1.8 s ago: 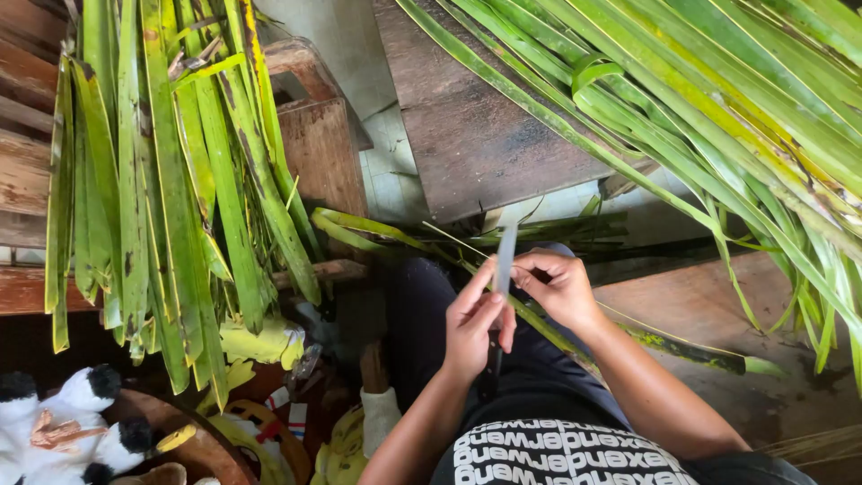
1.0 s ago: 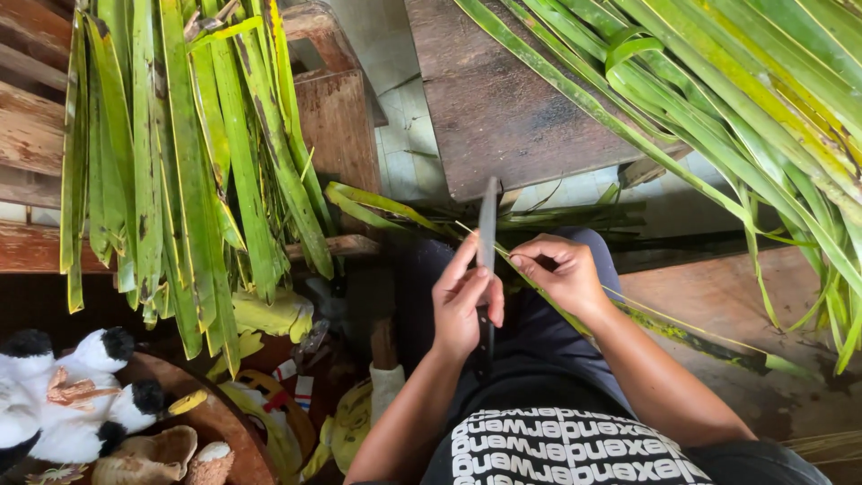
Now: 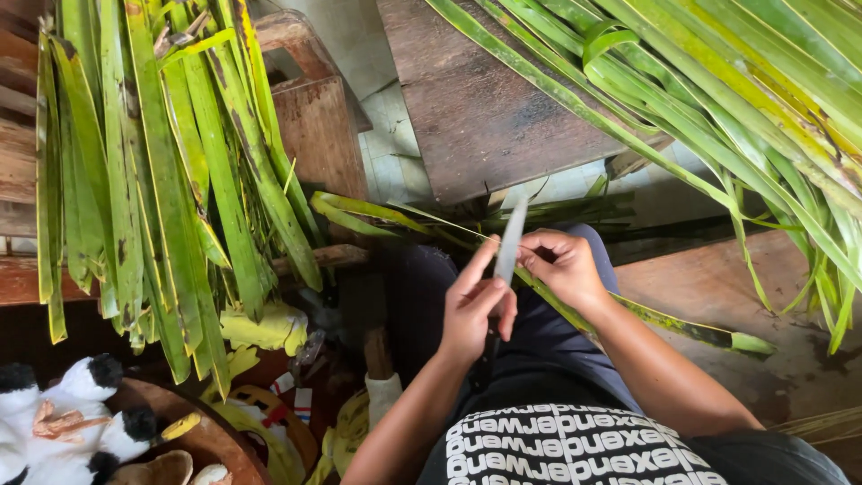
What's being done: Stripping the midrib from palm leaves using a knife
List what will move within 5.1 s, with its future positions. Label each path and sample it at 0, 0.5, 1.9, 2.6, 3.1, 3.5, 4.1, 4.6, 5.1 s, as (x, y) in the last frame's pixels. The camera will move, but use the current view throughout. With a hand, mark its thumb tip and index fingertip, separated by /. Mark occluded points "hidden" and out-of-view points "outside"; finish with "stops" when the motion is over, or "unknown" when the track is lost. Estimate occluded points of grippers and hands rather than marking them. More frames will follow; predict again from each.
black-handled knife: (501, 286) (507, 290) (509, 289) (487, 273) (504, 278) (480, 270) (486, 275) (488, 275) (514, 283)
left hand: (501, 284)/(491, 236) (507, 285)/(499, 241) (510, 285)/(502, 240) (484, 269)/(470, 227) (503, 280)/(496, 237) (478, 269)/(442, 229) (484, 273)/(470, 234) (487, 271)/(468, 231) (510, 282)/(501, 239)

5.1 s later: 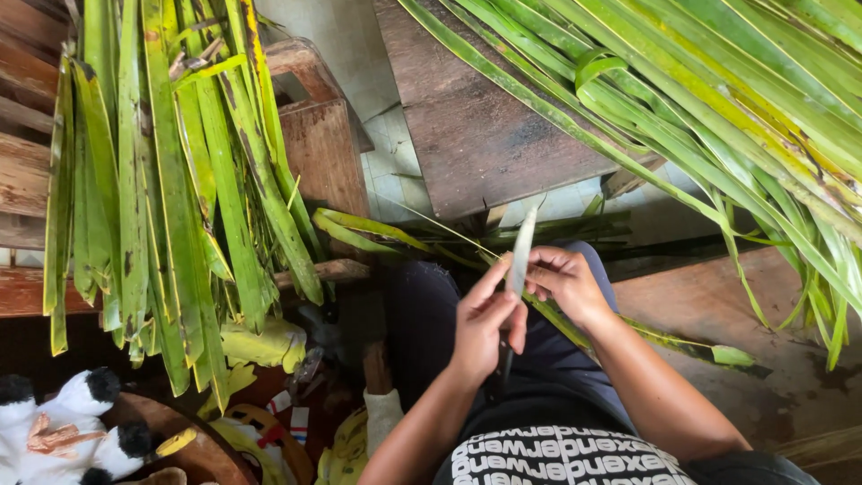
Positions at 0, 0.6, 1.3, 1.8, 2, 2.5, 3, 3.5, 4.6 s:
black-handled knife: (513, 296) (509, 292) (501, 287) (518, 299) (493, 284) (497, 287) (521, 299) (511, 292) (494, 283)
left hand: (510, 295)/(500, 253) (508, 292)/(488, 246) (498, 286)/(489, 246) (519, 296)/(510, 251) (492, 281)/(482, 244) (494, 284)/(482, 247) (521, 296)/(511, 248) (510, 293)/(499, 252) (492, 282)/(479, 245)

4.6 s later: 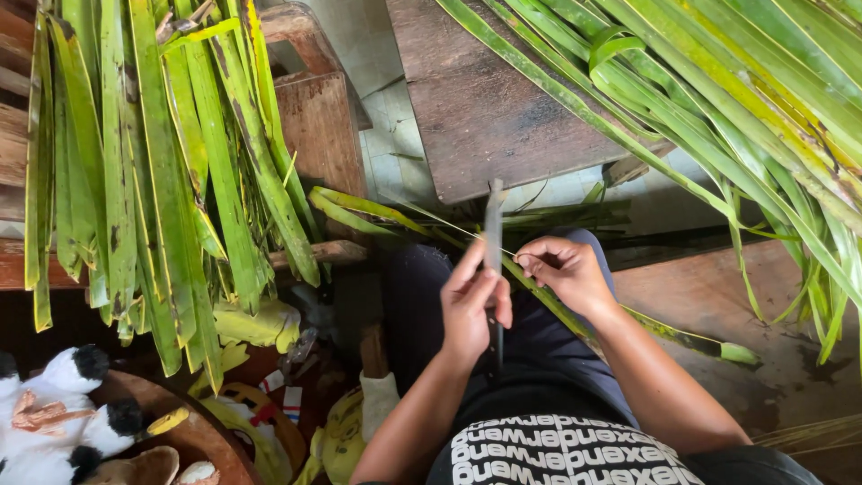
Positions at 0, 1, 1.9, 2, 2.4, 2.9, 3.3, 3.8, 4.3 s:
black-handled knife: (493, 275) (468, 276) (512, 283) (484, 280) (468, 270) (499, 280) (506, 286) (515, 288) (504, 283)
thin palm leaf midrib: (536, 264) (541, 262) (539, 264) (535, 260) (521, 259) (516, 256) (519, 259) (516, 259) (510, 257)
left hand: (491, 273)/(478, 235) (466, 275)/(432, 239) (515, 281)/(496, 238) (480, 270)/(458, 236) (465, 264)/(446, 230) (497, 279)/(486, 240) (507, 285)/(494, 241) (515, 290)/(507, 247) (503, 281)/(493, 240)

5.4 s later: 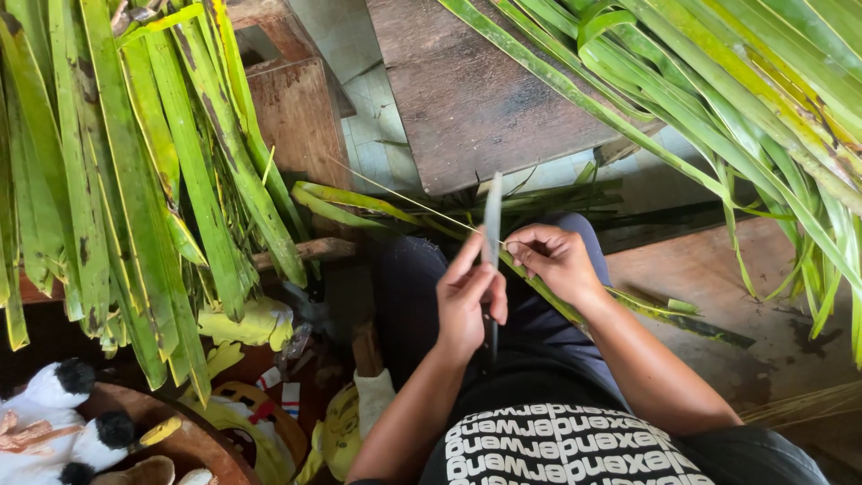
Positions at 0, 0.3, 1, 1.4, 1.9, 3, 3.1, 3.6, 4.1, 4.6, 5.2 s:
black-handled knife: (490, 269) (492, 271) (505, 277) (501, 274) (496, 272) (467, 271) (484, 269) (499, 276) (473, 264) (495, 271) (477, 264)
thin palm leaf midrib: (498, 241) (493, 239) (491, 241) (490, 237) (482, 232) stops
left hand: (491, 270)/(479, 229) (491, 268)/(480, 230) (505, 278)/(496, 235) (501, 272)/(490, 231) (495, 270)/(482, 228) (466, 262)/(432, 224) (483, 269)/(450, 227) (499, 274)/(489, 229) (470, 261)/(453, 223) (497, 268)/(477, 222) (477, 260)/(462, 222)

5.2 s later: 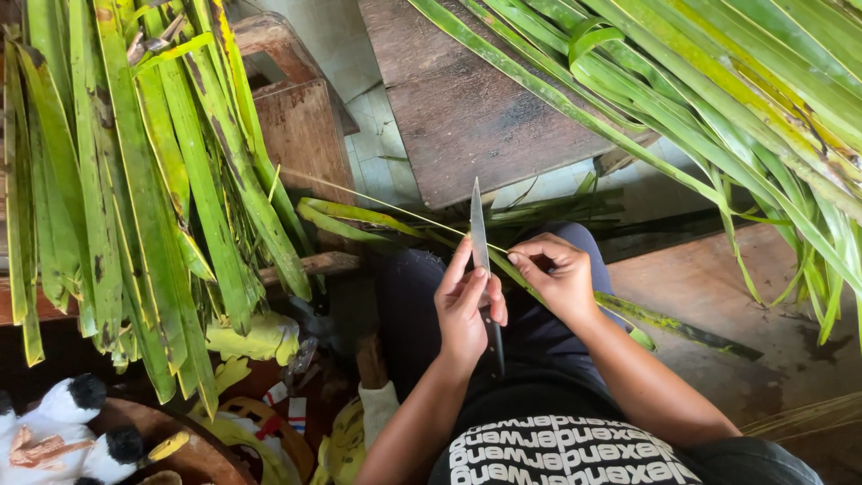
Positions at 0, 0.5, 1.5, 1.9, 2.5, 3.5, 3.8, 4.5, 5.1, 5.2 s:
black-handled knife: (482, 276) (502, 281) (481, 274) (504, 284) (506, 284) (506, 282) (508, 286) (502, 282) (492, 278) (485, 277)
thin palm leaf midrib: (482, 242) (470, 234) (455, 234) (463, 232) stops
left hand: (481, 273)/(466, 235) (501, 281)/(492, 242) (479, 273)/(463, 236) (502, 282)/(495, 242) (507, 282)/(497, 242) (507, 284)/(494, 241) (508, 285)/(496, 240) (504, 278)/(491, 238) (492, 274)/(479, 237) (485, 271)/(472, 235)

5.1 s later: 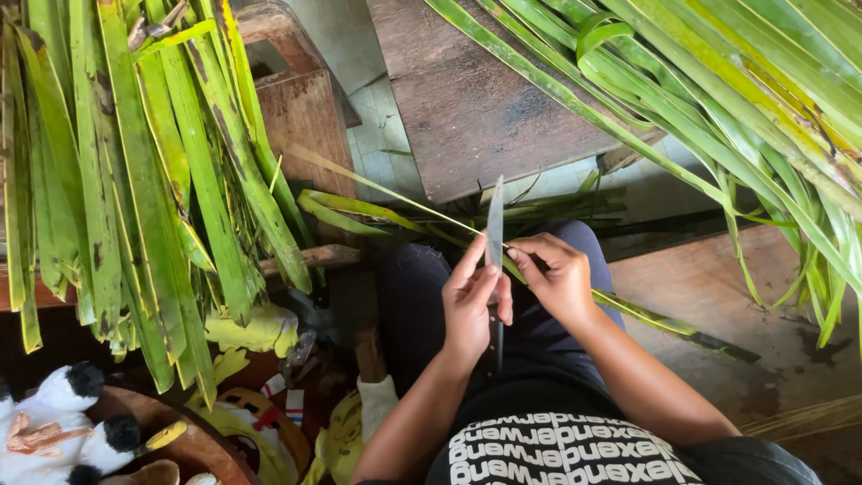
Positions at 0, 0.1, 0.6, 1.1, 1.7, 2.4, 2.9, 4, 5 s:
black-handled knife: (493, 273) (486, 272) (508, 279) (488, 272) (466, 242) (448, 236) (469, 244) (477, 248) (455, 240)
thin palm leaf midrib: (466, 226) (463, 226) (462, 228) (464, 226) (442, 187) (427, 194) (429, 195) (421, 184) (421, 178)
left hand: (493, 270)/(480, 232) (486, 266)/(473, 230) (510, 276)/(499, 235) (487, 264)/(476, 229) (467, 236)/(461, 197) (444, 233)/(433, 198) (469, 241)/(458, 203) (479, 244)/(467, 204) (454, 231)/(437, 195)
right hand: (516, 252)/(511, 249) (516, 252)/(513, 251) (518, 252)/(515, 252) (518, 252)/(513, 249) (481, 216)/(476, 218) (475, 221)/(471, 219) (482, 226)/(473, 219) (491, 225)/(481, 218) (486, 220)/(478, 220)

